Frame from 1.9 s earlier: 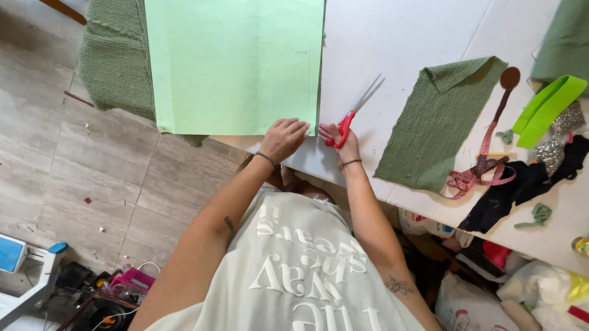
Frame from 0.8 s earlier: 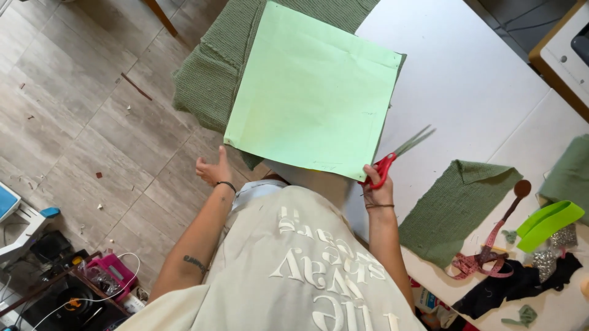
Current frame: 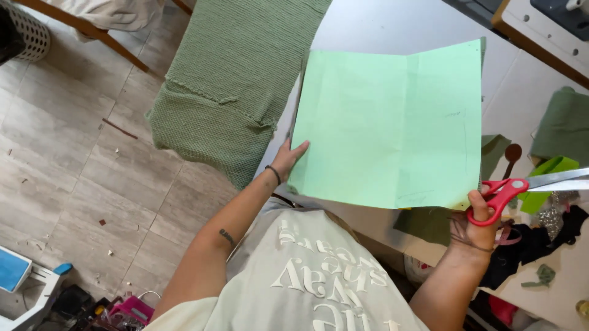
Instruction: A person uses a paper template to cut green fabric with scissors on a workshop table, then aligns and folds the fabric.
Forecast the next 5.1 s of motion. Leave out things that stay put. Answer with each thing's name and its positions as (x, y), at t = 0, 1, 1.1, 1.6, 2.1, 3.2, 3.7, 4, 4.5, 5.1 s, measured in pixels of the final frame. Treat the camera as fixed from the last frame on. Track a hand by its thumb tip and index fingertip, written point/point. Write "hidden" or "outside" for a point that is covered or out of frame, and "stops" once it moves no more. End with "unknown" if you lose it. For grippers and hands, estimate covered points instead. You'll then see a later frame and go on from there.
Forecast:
red-handled scissors: (522, 185) (417, 207) (412, 218) (376, 242) (375, 246) (391, 218) (382, 193) (379, 195) (483, 236) (496, 204)
light green paper template pinned to green fabric: (391, 129) (363, 119) (363, 115) (342, 111) (342, 111) (342, 111) (342, 111) (342, 111) (348, 106) (329, 106)
left hand: (308, 141)/(300, 136) (342, 165)/(348, 138) (341, 163)/(346, 136) (345, 184)/(362, 174) (363, 203)/(371, 198) (365, 200)/(371, 196) (365, 202)/(375, 196) (363, 200)/(376, 196) (371, 197)/(373, 195) (357, 187)/(355, 193)
right hand: (472, 191)/(489, 192) (402, 208)/(399, 216) (400, 221)/(393, 229) (382, 248)/(365, 257) (380, 253)/(365, 263) (368, 217)/(376, 219) (367, 196)/(376, 205) (365, 199)/(372, 206) (458, 225)/(465, 231) (473, 204)/(482, 208)

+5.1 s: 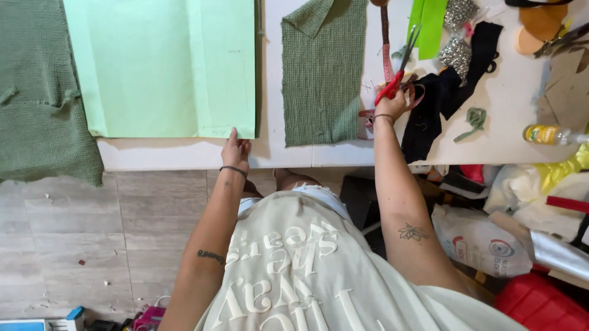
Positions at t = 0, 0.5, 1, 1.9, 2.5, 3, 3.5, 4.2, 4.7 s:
red-handled scissors: (400, 74) (279, 183) (261, 177) (258, 169) (257, 167) (255, 159) (258, 161) (258, 159) (262, 146)
light green paper template pinned to green fabric: (166, 51) (175, 58) (175, 72) (175, 69) (173, 67) (175, 69) (173, 70) (177, 71) (173, 65)
left hand: (234, 128)/(239, 134) (251, 130)/(247, 139) (247, 128)/(251, 137) (253, 128)/(250, 137) (250, 124)/(255, 127) (257, 128)/(250, 137) (258, 130)/(253, 137) (265, 134)/(256, 145) (263, 136)/(256, 145)
right hand: (378, 85)/(390, 85) (290, 186)/(278, 206) (272, 185)/(254, 198) (271, 177)/(249, 189) (271, 176)/(249, 187) (269, 167)/(246, 177) (270, 169)/(250, 181) (265, 167)/(255, 180) (276, 153)/(255, 167)

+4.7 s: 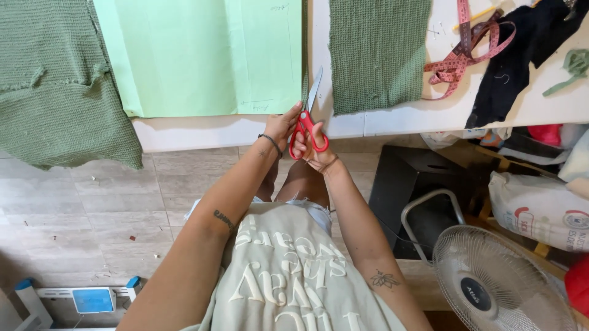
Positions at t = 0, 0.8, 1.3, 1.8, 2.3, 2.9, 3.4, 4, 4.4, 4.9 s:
red-handled scissors: (306, 115) (309, 106) (310, 103) (307, 100) (308, 102) (304, 88) (305, 79) (305, 87) (307, 69) (308, 70)
light green paper template pinned to green fabric: (201, 26) (202, 15) (204, 12) (197, 13) stops
left hand: (306, 103)/(297, 114) (305, 100)/(296, 113) (303, 104)/(296, 119) (293, 57)/(298, 31) (292, 63)/(295, 31) (294, 68)/(296, 33) (295, 68)/(289, 29) (305, 74)/(296, 32) (306, 80)/(300, 37) (307, 79)/(297, 34)
right hand: (322, 122)/(299, 140) (316, 113)/(307, 133) (316, 109)/(310, 132) (318, 107)/(304, 129) (316, 109)/(304, 131) (304, 98)/(301, 117) (311, 84)/(300, 107) (308, 97)/(304, 119) (309, 75)/(302, 99) (307, 75)/(302, 97)

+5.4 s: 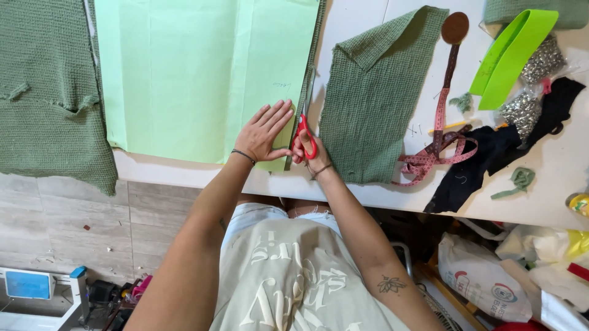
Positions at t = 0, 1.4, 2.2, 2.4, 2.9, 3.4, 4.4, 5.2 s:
red-handled scissors: (303, 119) (310, 91) (312, 72) (313, 66) (313, 75) (317, 61) (322, 58) (319, 55)
left hand: (296, 155)/(295, 110) (298, 156)/(297, 112) (298, 155)/(299, 114) (297, 156)/(300, 117) (299, 151)/(299, 123) (298, 150)/(298, 123) (300, 146)/(301, 118) (318, 25)/outside
right hand: (304, 124)/(295, 144) (306, 98)/(301, 119) (309, 81)/(303, 104) (316, 70)/(302, 95) (321, 79)/(305, 102) (317, 70)/(310, 94) (330, 62)/(313, 88) (323, 63)/(310, 88)

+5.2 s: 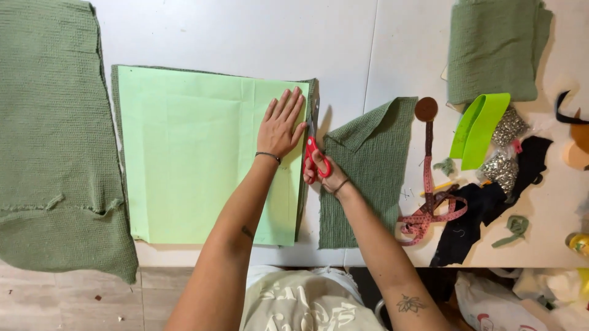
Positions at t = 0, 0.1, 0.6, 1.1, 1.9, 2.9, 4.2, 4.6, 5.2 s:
red-handled scissors: (311, 141) (312, 144) (320, 143) (314, 140) (314, 133) (317, 120) (358, 161) (353, 150) (354, 140)
light green paper template pinned to green fabric: (214, 156) (214, 156) (214, 156) (214, 156) (214, 156) (214, 156) (205, 173) (208, 167) (207, 168)
left hand: (307, 122)/(305, 96) (309, 123)/(305, 95) (306, 114)/(306, 117) (311, 116)/(307, 116) (313, 116)/(308, 117) (313, 117)/(308, 117) (322, 167)/(313, 133) (306, 127)/(294, 106) (309, 131)/(303, 108)
right hand: (315, 148)/(306, 167) (316, 154)/(308, 171) (319, 148)/(315, 168) (315, 148)/(306, 166) (311, 141)/(310, 161) (310, 126)/(309, 146) (348, 182)/(358, 187) (347, 175)/(370, 176) (355, 167)/(373, 161)

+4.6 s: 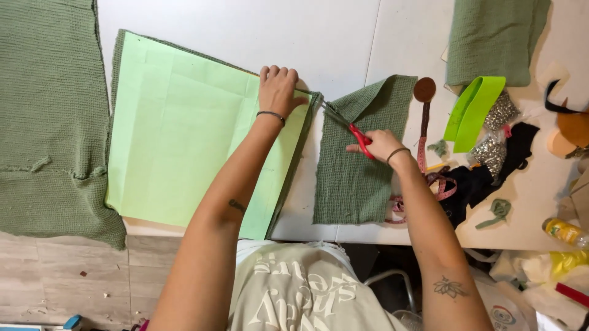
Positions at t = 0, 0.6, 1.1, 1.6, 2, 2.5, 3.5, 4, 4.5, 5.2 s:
red-handled scissors: (352, 128) (353, 118) (344, 111) (346, 108) (342, 104) (340, 103) (335, 101) (350, 98) (386, 161) (375, 165)
light green paper template pinned to green fabric: (204, 141) (205, 140) (205, 138) (206, 137) (208, 136) (207, 137) (209, 137) (208, 139) (204, 126) (208, 124)
left hand: (305, 104)/(294, 82) (309, 106)/(304, 84) (304, 108)/(306, 77) (305, 107)/(309, 75) (305, 109)/(311, 74) (305, 110)/(311, 74) (305, 111)/(311, 74) (305, 110)/(312, 75) (305, 123)/(293, 104) (200, 187)/(167, 178)
right hand: (344, 152)/(366, 155) (353, 144)/(370, 140) (346, 137)/(363, 131) (353, 132)/(370, 128) (346, 132)/(365, 123) (345, 133)/(365, 124) (338, 132)/(359, 119) (347, 127)/(367, 121) (369, 177)/(384, 180) (366, 177)/(376, 174)

